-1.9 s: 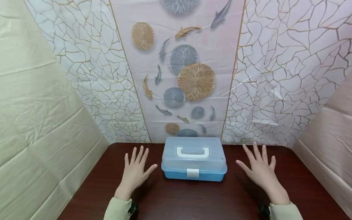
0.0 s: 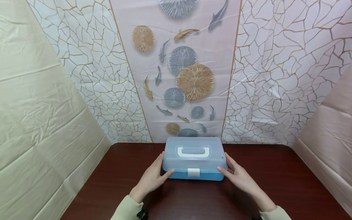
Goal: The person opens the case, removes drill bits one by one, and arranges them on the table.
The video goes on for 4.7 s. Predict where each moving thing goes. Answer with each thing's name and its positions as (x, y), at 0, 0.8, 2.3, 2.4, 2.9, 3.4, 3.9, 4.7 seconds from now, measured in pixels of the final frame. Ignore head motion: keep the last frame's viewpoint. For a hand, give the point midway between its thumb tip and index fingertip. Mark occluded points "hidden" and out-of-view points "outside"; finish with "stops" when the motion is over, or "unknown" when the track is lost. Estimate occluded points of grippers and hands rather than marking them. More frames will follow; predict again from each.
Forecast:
blue plastic case with translucent lid: (195, 159) (196, 168) stops
left hand: (172, 159) (172, 172) (176, 165) stops
right hand: (224, 158) (229, 169) (235, 188) (232, 192) (216, 197) (208, 192) (205, 192) (204, 191)

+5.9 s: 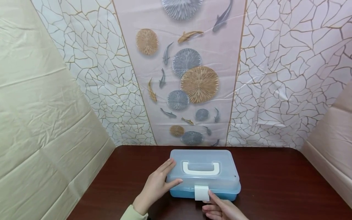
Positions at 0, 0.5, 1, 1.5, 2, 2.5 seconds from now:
right hand: (210, 196) (211, 194) (210, 194) (210, 195) (206, 200) (205, 206)

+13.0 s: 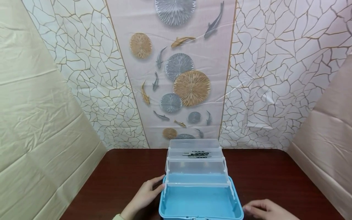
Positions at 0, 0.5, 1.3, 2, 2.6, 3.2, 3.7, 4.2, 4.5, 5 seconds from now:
thin dark drill bit: hidden hidden hidden hidden hidden hidden hidden hidden (205, 154) (199, 143)
left hand: (169, 178) (170, 177) (170, 175) (179, 146) (199, 150) (200, 155) (203, 154) (204, 154) (202, 152) (202, 141)
right hand: (248, 208) (234, 189) (228, 189) stops

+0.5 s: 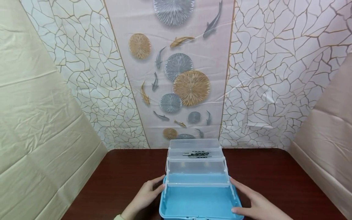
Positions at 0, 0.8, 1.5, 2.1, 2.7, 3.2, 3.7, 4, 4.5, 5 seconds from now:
thin dark drill bit: hidden hidden hidden hidden hidden hidden hidden (205, 154) (199, 143) (172, 129)
left hand: (170, 178) (170, 175) (179, 146) (199, 150) (200, 155) (203, 154) (204, 154) (202, 152) (202, 141) (175, 131)

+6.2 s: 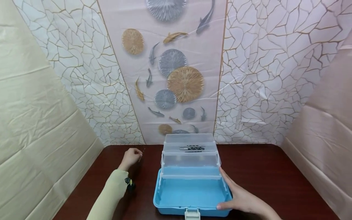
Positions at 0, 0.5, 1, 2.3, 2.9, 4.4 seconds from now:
thin dark drill bit: (141, 153) (142, 161) (143, 163) (142, 164) (142, 164) hidden
left hand: (146, 152) (146, 159) (144, 162) (146, 159) (157, 140) (197, 150)

